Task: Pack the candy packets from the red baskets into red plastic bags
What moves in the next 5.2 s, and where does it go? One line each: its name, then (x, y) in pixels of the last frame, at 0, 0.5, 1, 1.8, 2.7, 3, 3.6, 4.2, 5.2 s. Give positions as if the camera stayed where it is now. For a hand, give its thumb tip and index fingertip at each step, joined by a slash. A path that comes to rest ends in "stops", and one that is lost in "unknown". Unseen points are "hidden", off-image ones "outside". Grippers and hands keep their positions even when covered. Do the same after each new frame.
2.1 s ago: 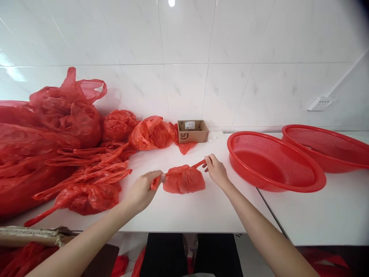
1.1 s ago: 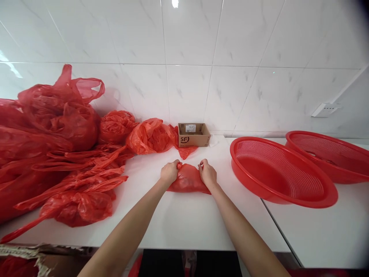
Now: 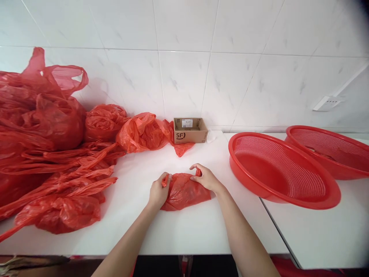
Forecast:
small tied red candy bag: (184, 192) (185, 181) (188, 185) (186, 182) (189, 186) (178, 193) hidden outside outside
left hand: (170, 176)/(172, 182) (167, 167)/(168, 174) (180, 174)/(178, 173) (171, 169)/(175, 168) (186, 178)/(183, 173) (177, 185)/(175, 182) unknown
right hand: (192, 177)/(190, 171) (197, 169)/(195, 169) (194, 175)/(196, 176) (201, 163)/(206, 169) (202, 163)/(204, 167) (202, 166)/(204, 167) unknown

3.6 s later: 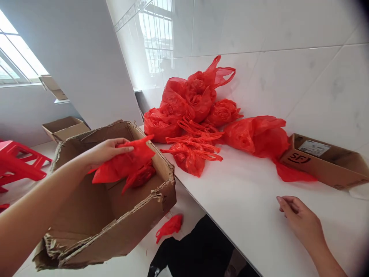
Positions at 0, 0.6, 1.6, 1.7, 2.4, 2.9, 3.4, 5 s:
small tied red candy bag: (123, 162) (165, 158) (144, 176) (143, 173) (150, 169) hidden hidden hidden
small tied red candy bag: (190, 159) (190, 159) (190, 159) (190, 159) (167, 124) hidden hidden hidden
left hand: (136, 147)/(134, 149) (159, 152)/(162, 150) (149, 162)/(148, 160) (149, 153)/(148, 151) (154, 122)/(157, 122) unknown

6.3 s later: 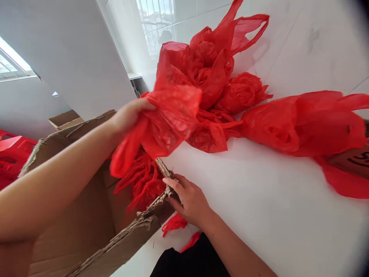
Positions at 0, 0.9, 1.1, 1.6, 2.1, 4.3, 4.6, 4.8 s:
small tied red candy bag: (168, 119) (157, 199) (154, 197) hidden hidden hidden hidden hidden
small tied red candy bag: (209, 137) (209, 137) (209, 137) (209, 137) (213, 127) hidden (152, 193) (152, 193)
left hand: (156, 110)/(166, 110) (157, 191)/(158, 189) (156, 191)/(156, 188) (162, 131)/(160, 134) (198, 117)/(201, 117) unknown
right hand: (169, 198)/(164, 180) (172, 197)/(165, 181) (172, 197)/(165, 180) (170, 200)/(163, 180) (172, 198)/(164, 179) (164, 176)/(164, 167) stops

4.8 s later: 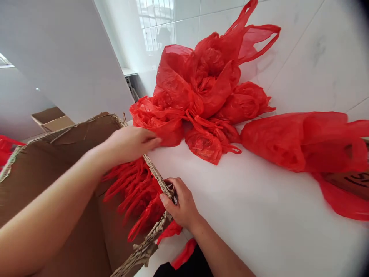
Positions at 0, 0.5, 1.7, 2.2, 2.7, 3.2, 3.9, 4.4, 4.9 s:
small tied red candy bag: (205, 144) (203, 152) (150, 209) (142, 216) (142, 216) hidden hidden hidden hidden
small tied red candy bag: hidden hidden (210, 137) (210, 137) (210, 137) (219, 140) (217, 143) (190, 171) (196, 156)
small tied red candy bag: hidden hidden (231, 133) (231, 133) (231, 133) (231, 133) (231, 136) (218, 163) (66, 161)
left hand: (161, 143)/(156, 148) (196, 143)/(197, 140) (161, 204)/(160, 200) (152, 189)/(150, 184) unknown

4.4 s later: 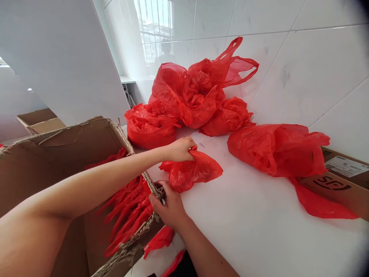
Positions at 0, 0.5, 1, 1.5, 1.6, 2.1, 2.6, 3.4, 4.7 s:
small tied red candy bag: (180, 175) (185, 161) (185, 161) (185, 161) (185, 161) (185, 161) (154, 136) (77, 193) hidden
small tied red candy bag: (205, 167) (57, 163) (82, 180) (85, 178) (85, 178) hidden hidden hidden hidden
large stuffed red bag with loop handles: (202, 95) (202, 95) (202, 95) (202, 95) (202, 95) (202, 95) (202, 95) (202, 95) (215, 110)
left hand: (193, 157)/(192, 156) (76, 142)/(83, 142) (84, 171)/(81, 167) (81, 171)/(75, 169) (80, 170)/(72, 168) (145, 136)/(146, 132) (150, 116)/(156, 122) (80, 171)/(78, 166) (197, 126)/(201, 122)
right hand: (150, 198)/(153, 187) (152, 197)/(153, 189) (154, 197)/(153, 189) (153, 198)/(152, 188) (153, 198)/(152, 188) (152, 198)/(152, 188) (152, 197)/(153, 188) (152, 197)/(153, 189) (224, 152)/(222, 149)

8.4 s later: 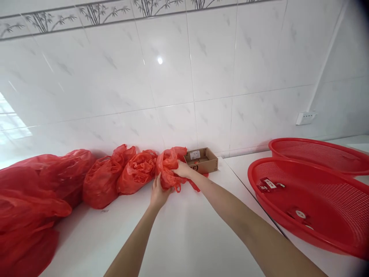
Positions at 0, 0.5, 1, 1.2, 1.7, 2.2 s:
empty red plastic bag: hidden (190, 143) (196, 155) (190, 212) (186, 226) (190, 245)
left hand: (171, 185)/(161, 172) (174, 180)/(169, 175) (162, 196)/(153, 187) (175, 232)/(158, 213) (150, 253)/(157, 248) (155, 262)/(167, 238)

